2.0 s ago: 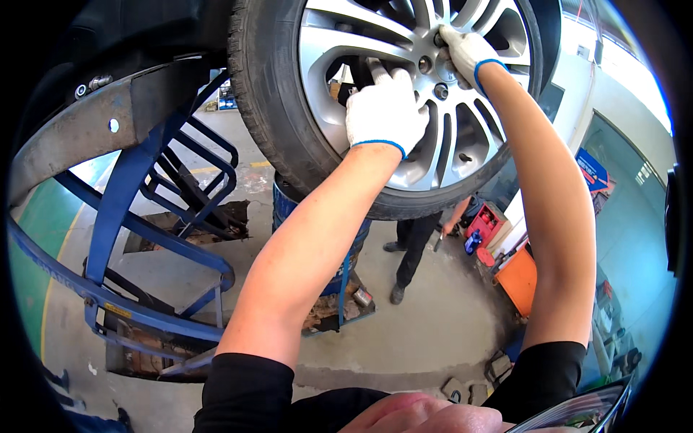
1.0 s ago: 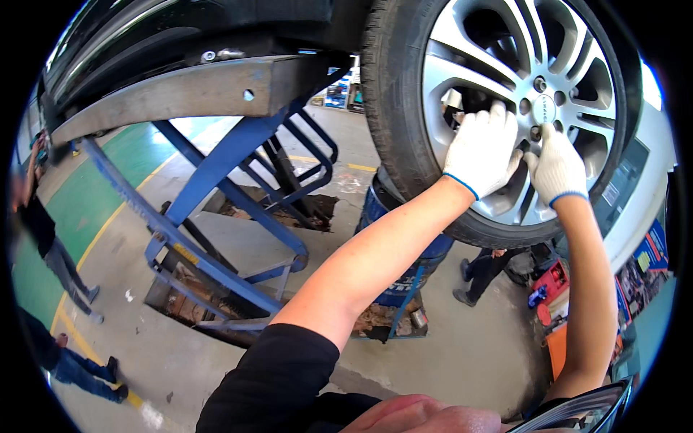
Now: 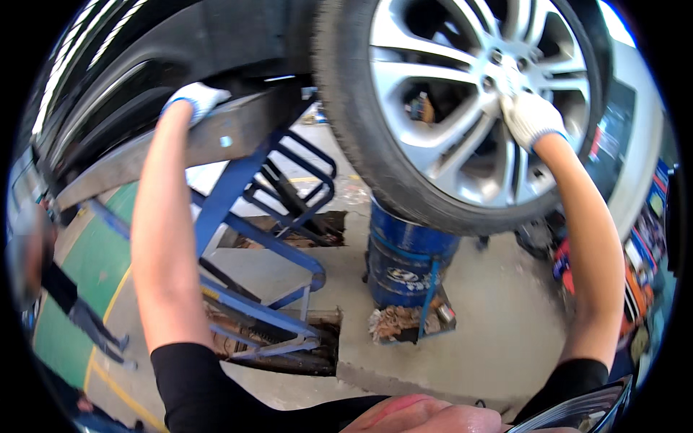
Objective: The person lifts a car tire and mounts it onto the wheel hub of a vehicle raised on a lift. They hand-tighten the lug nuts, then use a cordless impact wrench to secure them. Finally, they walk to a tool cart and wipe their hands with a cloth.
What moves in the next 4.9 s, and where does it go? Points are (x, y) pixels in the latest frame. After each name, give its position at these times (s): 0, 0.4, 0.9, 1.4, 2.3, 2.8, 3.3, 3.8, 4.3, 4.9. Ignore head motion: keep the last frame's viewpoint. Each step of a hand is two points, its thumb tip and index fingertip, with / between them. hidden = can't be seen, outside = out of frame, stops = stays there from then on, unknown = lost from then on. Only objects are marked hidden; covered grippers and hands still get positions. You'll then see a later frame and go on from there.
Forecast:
metal lug nut: (177, 111) (177, 111) (177, 111) (177, 111) (177, 111) (177, 111) (177, 111) (177, 111) (428, 376) (486, 398)
left hand: (223, 97)/(207, 102) (217, 99)/(210, 98) (218, 98)/(209, 101) (212, 105)/(203, 102) (524, 183)/(516, 176) (388, 378)/(385, 376) (407, 390)/(401, 387) (434, 379)/(428, 372) (424, 388)/(423, 387) (481, 406)/(494, 396)
right hand: (500, 104)/(508, 106) (501, 107)/(511, 113) (499, 102)/(509, 110) (491, 120)/(498, 122) (533, 139)/(530, 132) (461, 416)/(463, 413) outside outside (434, 424)/(429, 426) (494, 407)/(493, 403)

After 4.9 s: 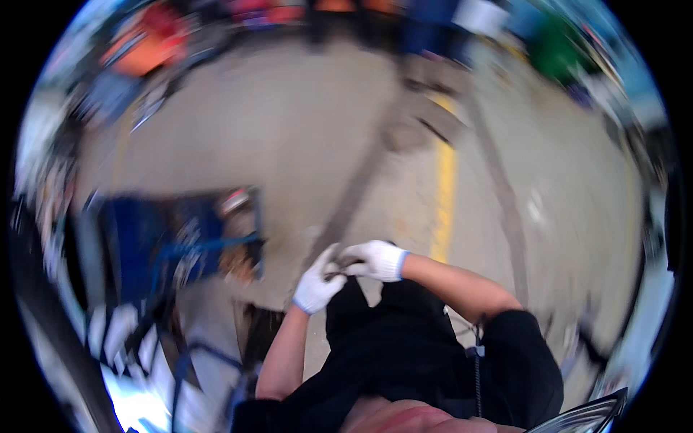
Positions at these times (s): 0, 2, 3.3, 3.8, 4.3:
left hand: (343, 280)/(336, 247) (85, 395)/(75, 383) unknown

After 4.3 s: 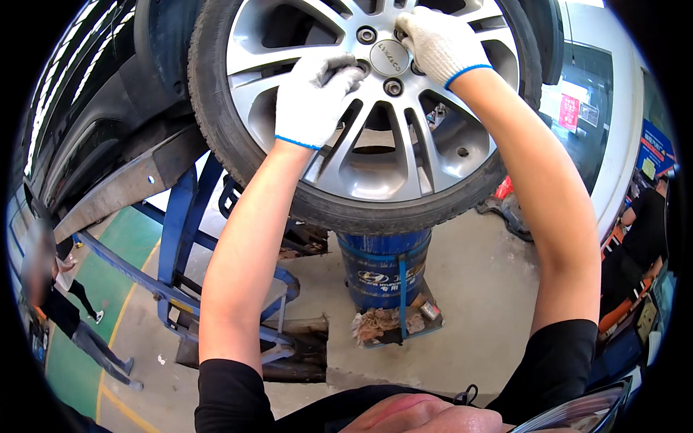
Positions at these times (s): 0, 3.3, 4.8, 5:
teal cordless impact wrench: hidden (105, 400) (492, 244) (484, 143)
left hand: (358, 72)/(354, 61) (99, 398)/(77, 375) (421, 199)/(427, 172) (419, 212)/(440, 188)

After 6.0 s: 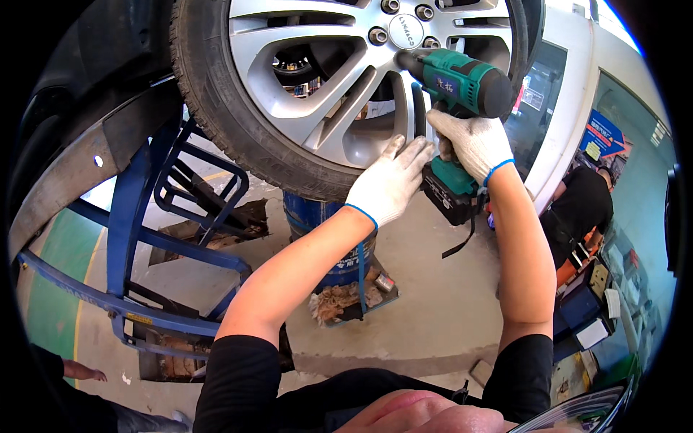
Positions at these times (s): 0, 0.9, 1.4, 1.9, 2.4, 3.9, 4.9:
teal cordless impact wrench: (457, 103) (463, 95) (508, 74) (485, 38) (481, 34) (433, 51) (496, 83)
left hand: (411, 186)/(425, 160) (403, 66)/(408, 51) (442, 28)/(448, 16) (449, 11)/outside (440, 9)/outside (396, 15)/(400, 11) (453, 39)/(456, 35)
right hand: (436, 131)/(431, 122) (445, 119)/(446, 120) (482, 81)/(484, 76) (470, 61)/(457, 50) (463, 51)/(467, 51) (419, 78)/(423, 63) (477, 100)/(481, 84)

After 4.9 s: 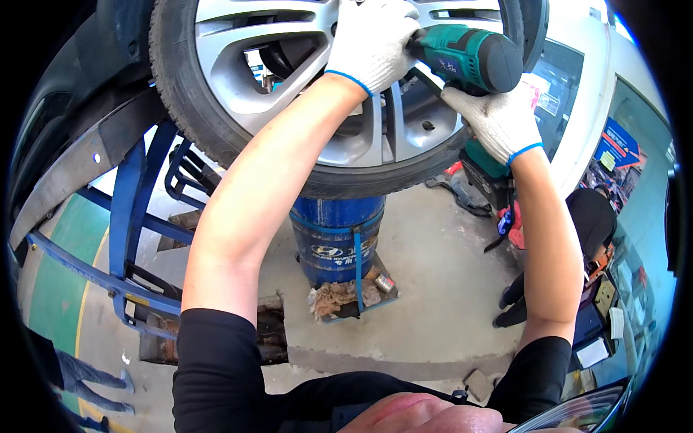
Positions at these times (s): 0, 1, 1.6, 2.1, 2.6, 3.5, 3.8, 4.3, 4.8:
teal cordless impact wrench: (472, 74) (457, 62) (436, 6) (427, 9) (424, 8) (482, 105) (497, 108) (513, 115) (467, 61)
left hand: (420, 28)/(422, 23) (421, 28)/(421, 20) outside outside outside outside outside (425, 13)/outside (425, 40)/(431, 18)
right hand: (449, 93)/(457, 75) (444, 82)/(452, 65) (413, 37)/(426, 25) (408, 15)/outside (416, 16)/outside (445, 26)/(442, 8) (457, 29)/(456, 15) (478, 34)/(469, 5) (453, 89)/(461, 76)

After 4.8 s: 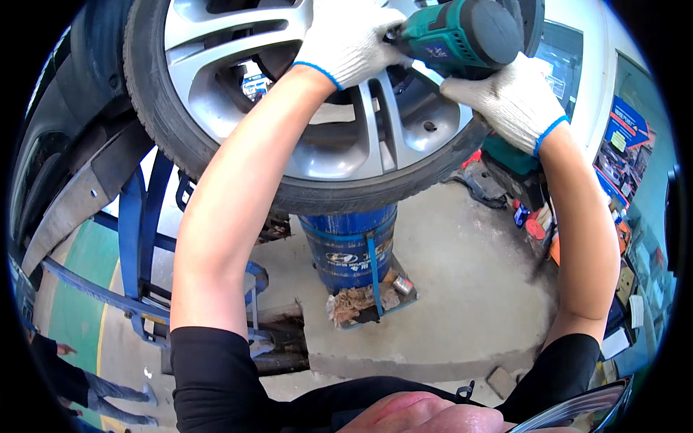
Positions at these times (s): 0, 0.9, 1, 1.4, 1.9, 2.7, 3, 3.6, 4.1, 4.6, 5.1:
teal cordless impact wrench: (460, 49) (453, 48) (453, 51) (436, 40) (404, 72) (409, 68) (383, 41) (361, 55) (370, 34) (367, 39) (394, 6)
left hand: (410, 31)/(414, 5) (413, 26)/outside (417, 27)/outside (413, 21)/outside (357, 55)/(365, 30) (353, 50)/(363, 35) (322, 45)/(320, 26) (316, 29)/(314, 19) (314, 33)/(316, 18) (315, 30)/(321, 17) outside
right hand: (447, 83)/(455, 67) (455, 58)/(453, 26) (456, 60)/(451, 25) (446, 73)/(448, 45) (406, 103)/(411, 74) (419, 97)/(418, 63) (376, 82)/(387, 58) (382, 70)/(374, 29) (367, 69)/(384, 48) (370, 70)/(382, 45) (370, 38)/(378, 27)

